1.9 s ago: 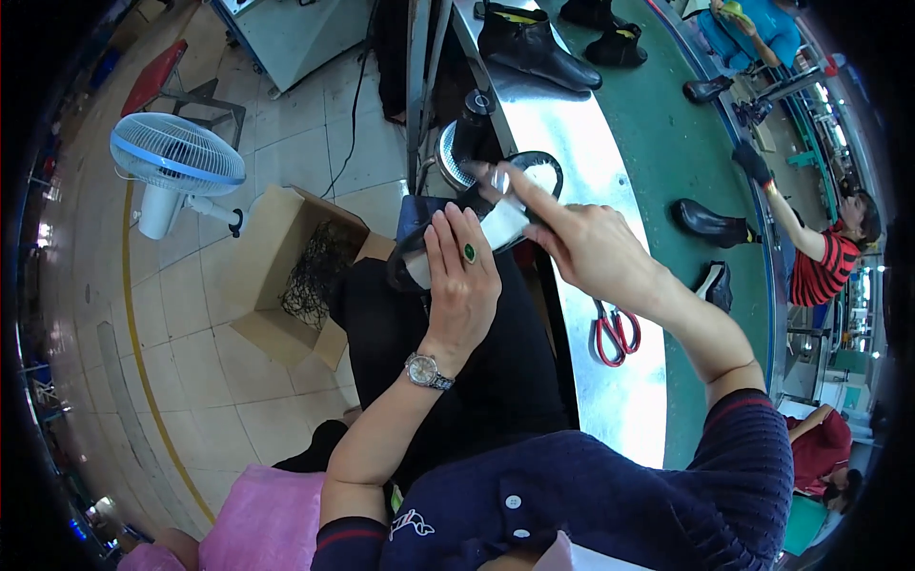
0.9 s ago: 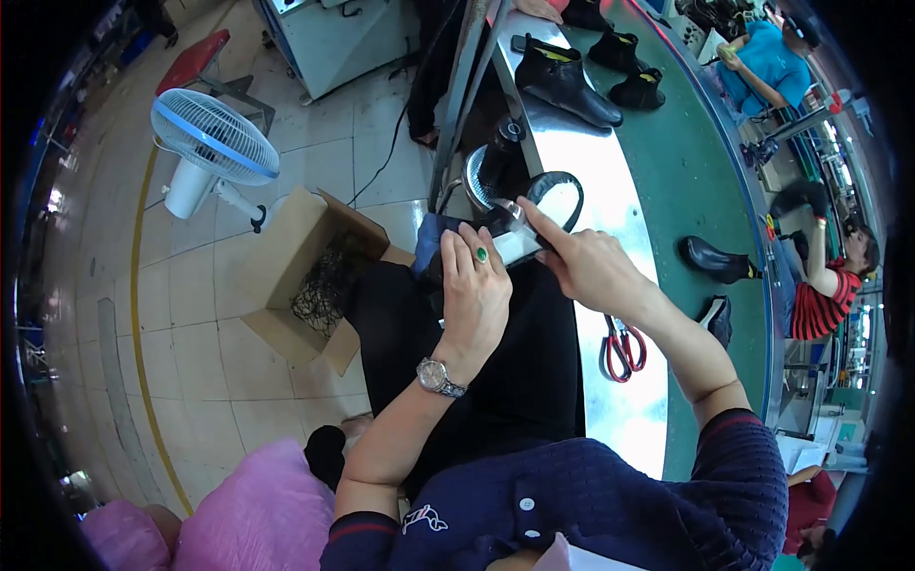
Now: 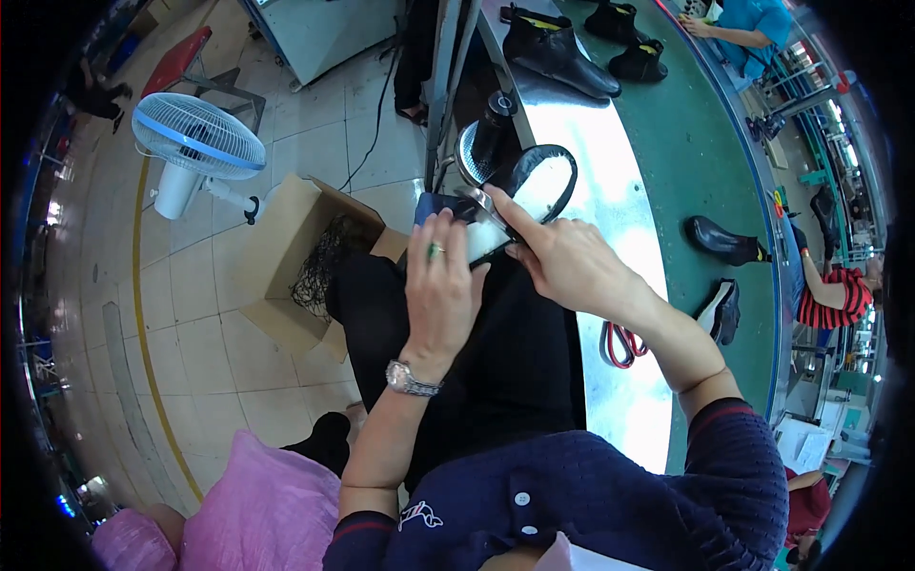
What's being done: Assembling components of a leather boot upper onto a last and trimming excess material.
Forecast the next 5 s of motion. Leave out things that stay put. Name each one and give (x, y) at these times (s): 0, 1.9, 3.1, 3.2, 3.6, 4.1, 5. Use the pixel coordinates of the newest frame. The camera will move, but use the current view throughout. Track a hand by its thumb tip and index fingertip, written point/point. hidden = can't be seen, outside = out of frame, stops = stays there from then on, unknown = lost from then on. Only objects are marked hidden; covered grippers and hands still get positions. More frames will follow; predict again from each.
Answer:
black leather ankle boot on a last: (497, 221) (446, 316) (451, 320) (450, 322) (454, 319) stops
green-handled lasting pliers: (500, 221) (467, 354) (430, 310) (425, 322) (447, 338) (489, 375) (454, 383)
left hand: (477, 265)/(456, 216) (400, 320)/(424, 296) (442, 330)/(422, 285) (445, 338)/(425, 288) (450, 359)/(440, 307) (434, 350)/(440, 315) (486, 404)/(482, 359)
right hand: (517, 248)/(500, 179) (503, 363)/(454, 333) (470, 307)/(408, 283) (469, 322)/(407, 294) (496, 337)/(429, 313) (534, 339)/(464, 374) (508, 378)/(430, 366)

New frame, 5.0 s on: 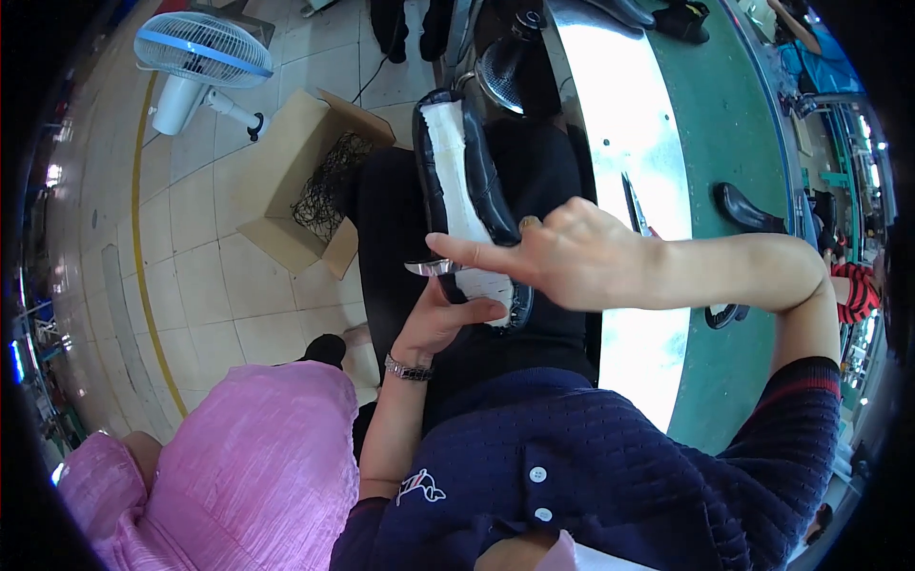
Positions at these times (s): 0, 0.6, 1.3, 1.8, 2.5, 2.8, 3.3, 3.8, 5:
black leather ankle boot on a last: (467, 207) (459, 208) (475, 216) (467, 247) (481, 288) (473, 267) (458, 243) (477, 238) (468, 247)
green-handled lasting pliers: (465, 266) (475, 319) (613, 275) (570, 299) (564, 323) (564, 313) (609, 162) (640, 174) (640, 174)
left hand: (495, 312)/(493, 262) (483, 319)/(472, 254) (510, 305)/(429, 165) (462, 228)/(452, 176) (521, 239)/(493, 219) (504, 212)/(487, 211) (459, 188)/(464, 185) (496, 233)/(457, 191) (530, 311)/(472, 283)
right hand: (526, 272)/(437, 247) (532, 306)/(452, 288) (605, 289)/(593, 270) (555, 287)/(547, 323) (541, 340)/(599, 344) (529, 317)/(592, 339) (598, 175)/(601, 168) (488, 195)/(482, 145) (463, 226)/(467, 204)

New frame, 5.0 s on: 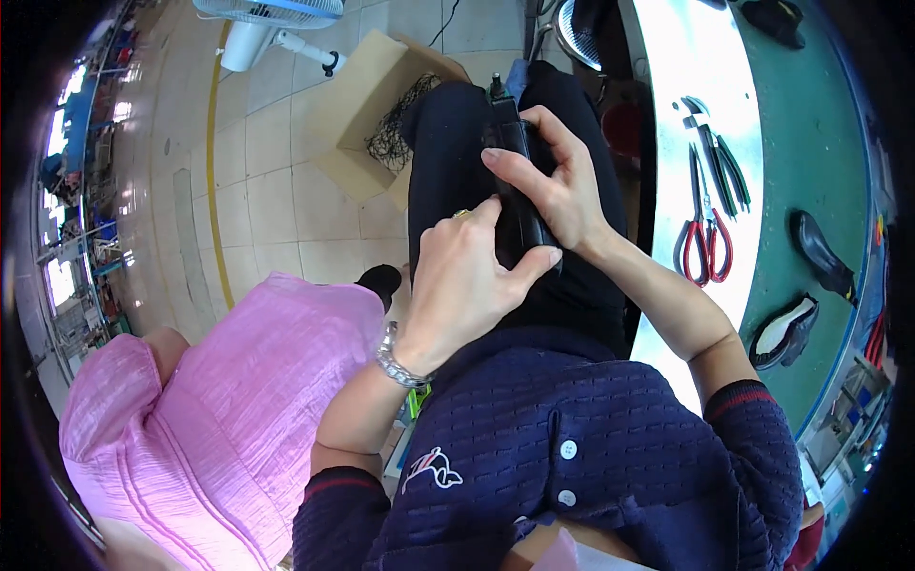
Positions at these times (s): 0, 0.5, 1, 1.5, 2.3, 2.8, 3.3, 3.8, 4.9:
black leather ankle boot on a last: (520, 193) (537, 174) (590, 60) (793, 153) (814, 201) stops
black leather ankle boot on a last: (773, 20) (773, 20) (773, 20) (773, 20) (781, 39) (751, 183) (550, 187) (442, 174) (526, 148)
green-handled lasting pliers: (713, 150) (713, 150) (713, 150) (713, 150) (713, 150) (713, 150) (713, 150) (705, 136) (519, 31)
left hand: (554, 262)/(501, 223) (554, 247)/(496, 124) (609, 163)/(581, 30) (609, 142)/(614, 79) (536, 141)/(539, 100) (665, 264)/(684, 83) (554, 261)/(515, 146) (396, 172)/(423, 165) (483, 49)/(490, 38)
right hand: (490, 160)/(502, 141) (558, 86)/(524, 107) (630, 205)/(649, 91) (804, 177)/(819, 184) (791, 37)/(793, 46) unknown

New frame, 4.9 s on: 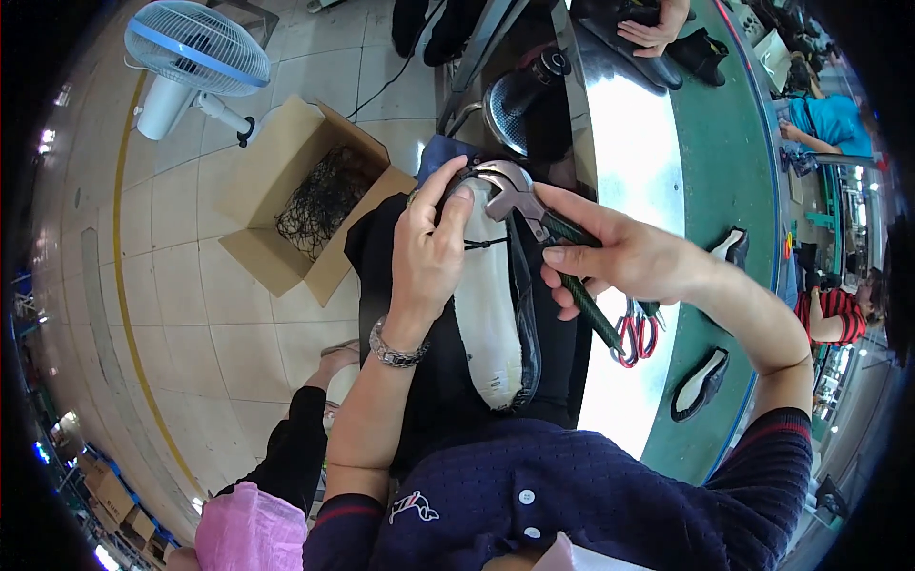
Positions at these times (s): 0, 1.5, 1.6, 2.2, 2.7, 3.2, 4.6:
black leather ankle boot on a last: (495, 293) (495, 289) (494, 295) (524, 286) (550, 206) (537, 283) (541, 324)
green-handled lasting pliers: (550, 231) (534, 174) (516, 203) (644, 197) (652, 199) stops
thin black strip: (486, 243) (486, 243) (486, 243) (486, 243) (486, 243) hidden (397, 277)
left hand: (463, 189)/(464, 166) (459, 198)/(460, 164) (458, 205)/(453, 168) (572, 289)/(587, 248) (581, 187)/(577, 167) (557, 284)/(564, 228) (361, 305)/(356, 277)
right hand: (545, 252)/(531, 192) (531, 228)/(509, 140) (524, 229)/(501, 153) (639, 231)/(650, 200) (632, 325)/(649, 310) (633, 349)/(629, 335) (632, 339)/(650, 332)

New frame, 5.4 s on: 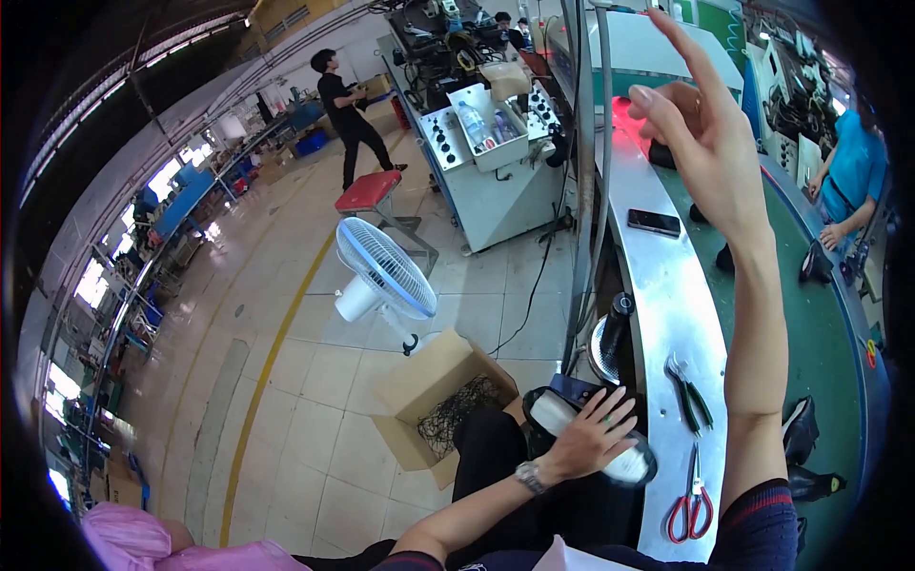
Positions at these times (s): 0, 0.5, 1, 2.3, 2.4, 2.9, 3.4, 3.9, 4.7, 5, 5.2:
black leather ankle boot on a last: (589, 434) (594, 379) (596, 382) (595, 406) (595, 405) (594, 400) (592, 397) (588, 395) (594, 395) stops
green-handled lasting pliers: (688, 390) (680, 383) (681, 378) (645, 408) (646, 405) (655, 361) (654, 367) (641, 379) (636, 415) (621, 420) (627, 412)
left hand: (630, 446)/(635, 416) (610, 351)/(610, 342) (634, 363)/(625, 329) (605, 427)/(606, 378) (604, 427)/(606, 380) (607, 420)/(605, 381) (606, 419)/(603, 379) (608, 415)/(602, 377) (589, 392)/(589, 363) (584, 423)/(584, 378) (584, 427)/(585, 384)
right hand: (643, 95)/(657, 22) (675, 403)/(694, 377) (678, 389)/(688, 377) (647, 419)/(642, 386) (649, 417)/(641, 385) (642, 390)/(643, 353) (648, 379)/(653, 344) (641, 393)/(638, 360) (633, 421)/(622, 403) (613, 431)/(610, 412) (628, 424)/(619, 395)

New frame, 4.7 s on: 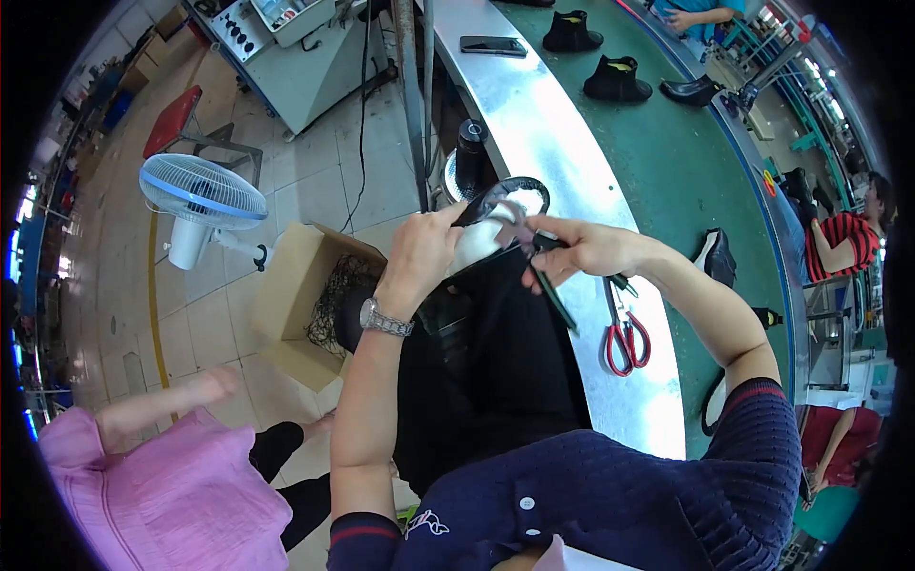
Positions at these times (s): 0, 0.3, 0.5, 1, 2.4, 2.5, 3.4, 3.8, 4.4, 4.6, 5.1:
black leather ankle boot on a last: (472, 236) (472, 241) (472, 244) (471, 242) (460, 246) (461, 246) (419, 333) (430, 338) (439, 334) stops
green-handled lasting pliers: (532, 247) (515, 256) (520, 245) (509, 213) (448, 227) (452, 240) (437, 346) (449, 328) (439, 358) (454, 362) (457, 340)
left hand: (464, 234)/(453, 200) (471, 271)/(452, 218) (473, 276)/(457, 225) (467, 264)/(460, 232) (444, 288)/(405, 224) (445, 286)/(402, 220) (393, 354)/(396, 358) (411, 346)/(407, 351) (427, 370)/(419, 376) (419, 368)/(419, 341) (420, 326)/(411, 291)
right hand: (531, 255)/(509, 237) (509, 273)/(497, 250) (526, 260)/(502, 228) (516, 226)/(509, 176) (462, 261)/(450, 211) (466, 261)/(453, 215) (458, 367)/(421, 329) (468, 356)/(432, 310) (481, 362)/(437, 339) (489, 370)/(435, 345) (491, 351)/(440, 329)

